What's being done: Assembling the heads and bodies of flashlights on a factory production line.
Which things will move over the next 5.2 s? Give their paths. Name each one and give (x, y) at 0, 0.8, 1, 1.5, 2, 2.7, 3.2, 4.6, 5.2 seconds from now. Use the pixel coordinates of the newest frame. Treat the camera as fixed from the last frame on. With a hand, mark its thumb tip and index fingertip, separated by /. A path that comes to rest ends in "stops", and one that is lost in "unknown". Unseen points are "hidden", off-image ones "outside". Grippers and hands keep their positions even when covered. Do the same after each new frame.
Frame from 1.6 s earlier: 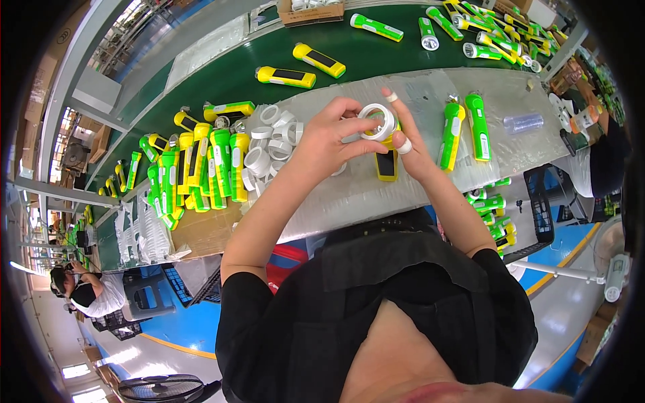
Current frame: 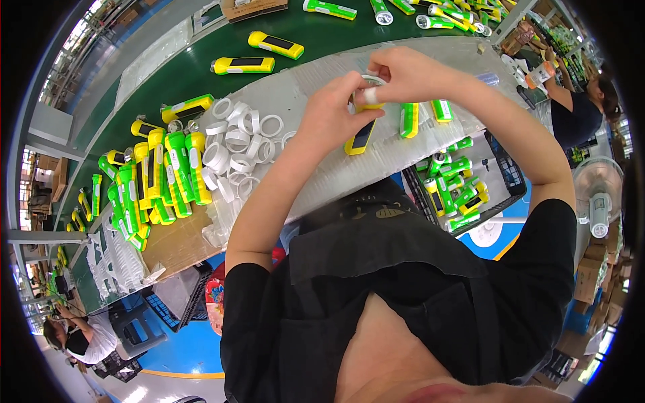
green and yellow flashlight: (361, 131) (360, 126) (352, 119) (280, 67) (203, 48) (214, 51) stops
green and yellow flashlight: (276, 45) (276, 45) (276, 45) (276, 45) (294, 45) (350, 131) (363, 165) (347, 151) (350, 154)
white plastic bezel ring: (370, 89) (366, 82) (356, 86) (282, 97) (250, 79) (211, 61) stops
left hand: (380, 112)/(364, 89) (377, 108)/(358, 86) (367, 108)/(347, 86) (306, 92)/(305, 68) (217, 59)/(207, 53) (296, 81)/(300, 82) (334, 124)/(329, 106) (325, 135)/(326, 97) (333, 142)/(337, 114)
right hand: (370, 94)/(378, 73) (362, 83)/(384, 70) (351, 136)/(357, 100) (345, 151)/(324, 150) (280, 48)/(281, 28) (327, 126)/(324, 105) (352, 136)/(336, 130) (341, 129)/(320, 119) (342, 130)/(319, 121)

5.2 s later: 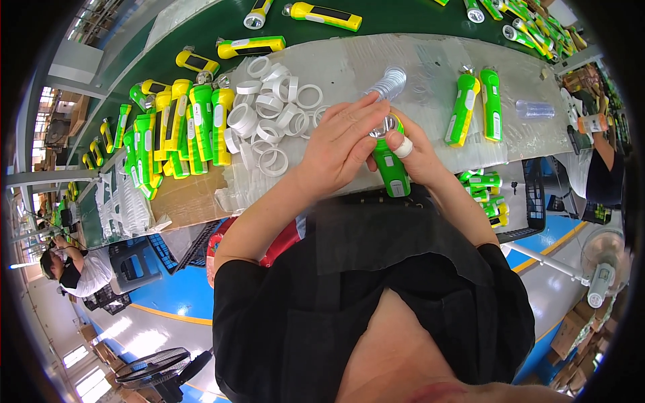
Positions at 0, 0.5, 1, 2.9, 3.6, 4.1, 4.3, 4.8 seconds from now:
green and yellow flashlight: (390, 158) (393, 133) (394, 122) (417, 131) (405, 129) (388, 122) (372, 152) outside
green and yellow flashlight: (324, 15) (324, 15) (324, 15) (324, 15) (324, 15) (324, 15) (324, 15) (351, 11)
white plastic bezel ring: hidden hidden (327, 123) (436, 102) (426, 91) (386, 92) (350, 94) outside
left hand: (374, 139)/(387, 110) (346, 112)/(335, 70) (320, 115)/(335, 99) (430, 121)/(422, 94) (432, 113)/(418, 86) (419, 101)/(402, 77) (401, 109)/(408, 85) outside
right hand: (388, 131)/(364, 110) (401, 109)/(379, 88) (389, 98)/(382, 79) (449, 116)/(428, 82) (420, 95)/(443, 75) (375, 136)/(390, 103) (387, 189)/(372, 165) (341, 20)/outside

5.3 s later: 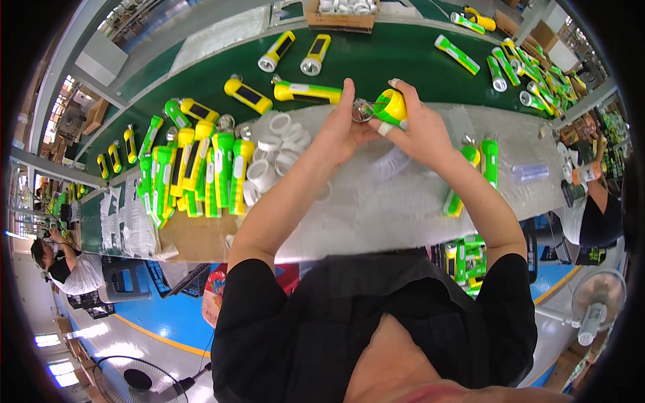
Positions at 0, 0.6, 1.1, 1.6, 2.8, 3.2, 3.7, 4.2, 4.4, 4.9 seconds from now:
green and yellow flashlight: (394, 111) (390, 254) (409, 232) (402, 235) (400, 188) (400, 193) (408, 197) (415, 202) (414, 201) (414, 193)
white plastic bezel ring: hidden hidden hidden hidden (323, 124) (392, 154) (403, 160) (432, 170) (437, 165) (432, 160)
left hand: (350, 80)/(373, 98) (389, 225)/(396, 211) (376, 178)/(367, 150) (387, 210)/(397, 186) (320, 142)/(314, 131) (388, 178)/(396, 156) (397, 186)/(406, 166) (432, 196)/(431, 171) (436, 190)/(438, 168) (429, 187)/(428, 162)
right hand: (379, 121)/(396, 82) (375, 223)/(363, 207) (414, 193)/(397, 183) (399, 205)/(386, 191) (394, 167)/(391, 147) (399, 169)/(388, 144) (406, 177)/(412, 136) (443, 186)/(436, 162) (436, 177)/(448, 154) (431, 177)/(443, 141)

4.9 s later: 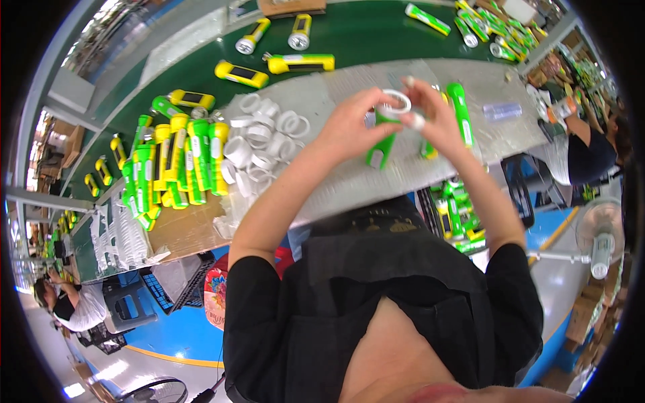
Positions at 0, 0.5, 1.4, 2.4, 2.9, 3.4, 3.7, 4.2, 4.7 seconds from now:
green and yellow flashlight: (384, 136) (362, 90) (405, 36) stops
green and yellow flashlight: (300, 63) (300, 63) (303, 52) (386, 185) (379, 190) (370, 167) (370, 163) (373, 169) (377, 181)
white plastic bezel ring: (394, 103) (355, 88) (409, 40) stops
left hand: (397, 127)/(390, 104) (383, 112)/(387, 85) (278, 52)/(280, 40) (348, 138)/(335, 113) (359, 163)/(372, 144) (341, 137)/(344, 108) (349, 141)/(360, 114) (354, 145)/(371, 122) (358, 171)/(376, 143)
right hand: (397, 119)/(402, 87) (356, 125)/(336, 98) (308, 66)/(291, 45) (382, 147)/(367, 142) (368, 160)/(351, 152) (368, 144)/(347, 129) (363, 140)/(346, 123) (366, 146)/(345, 128) (375, 178)/(355, 147)

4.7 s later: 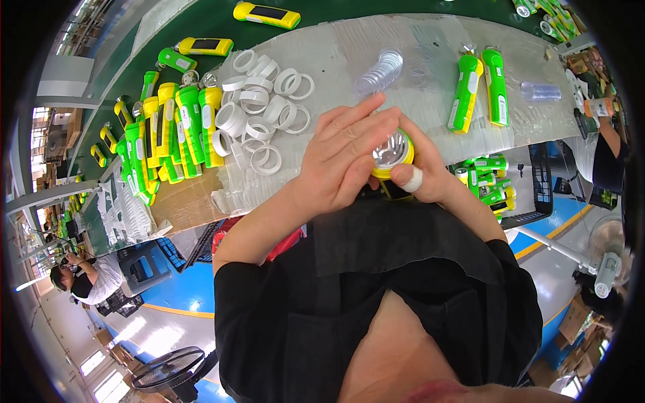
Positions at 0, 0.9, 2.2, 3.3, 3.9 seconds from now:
green and yellow flashlight: (393, 164) (393, 101) (405, 105) (417, 18) outside
green and yellow flashlight: (267, 15) (267, 15) (267, 15) (267, 15) (297, 12)
white plastic bezel ring: hidden hidden (425, 67) hidden outside
left hand: (370, 154)/(395, 122) (287, 93)/(301, 74) (436, 105)/(425, 75) (399, 33)/outside (267, 12)/outside
right hand: (390, 166)/(369, 118) (385, 91)/(375, 65) (430, 85)/(452, 67) outside outside

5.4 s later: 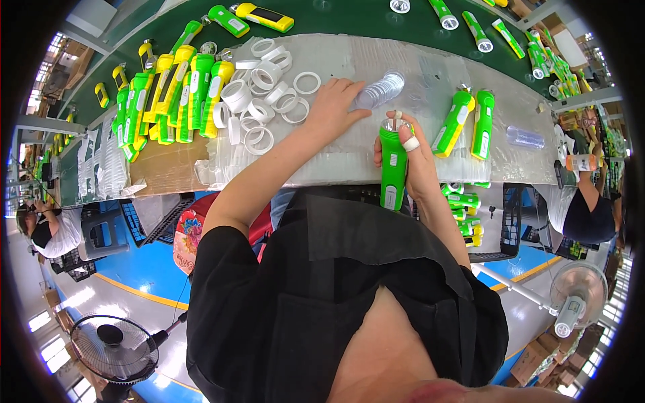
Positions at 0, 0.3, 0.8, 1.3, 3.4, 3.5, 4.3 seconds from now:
green and yellow flashlight: (393, 166) (390, 163) (384, 168) (380, 148) (406, 122) (406, 122) (399, 62)
white plastic bezel ring: hidden hidden hidden hidden (423, 90) (422, 90) (370, 22)
left hand: (367, 111)/(362, 80) (364, 110)/(362, 81) (375, 137)/(389, 117) (370, 123)/(383, 89) (423, 115)/(424, 87) (425, 114)/(425, 87) (383, 19)/(387, 17)
right hand: (406, 122)/(387, 113) (400, 118)/(381, 109) (383, 132)/(369, 120) (383, 118)/(369, 101) (421, 92)/(445, 84) (419, 93)/(440, 82) (435, 97)/(445, 99)

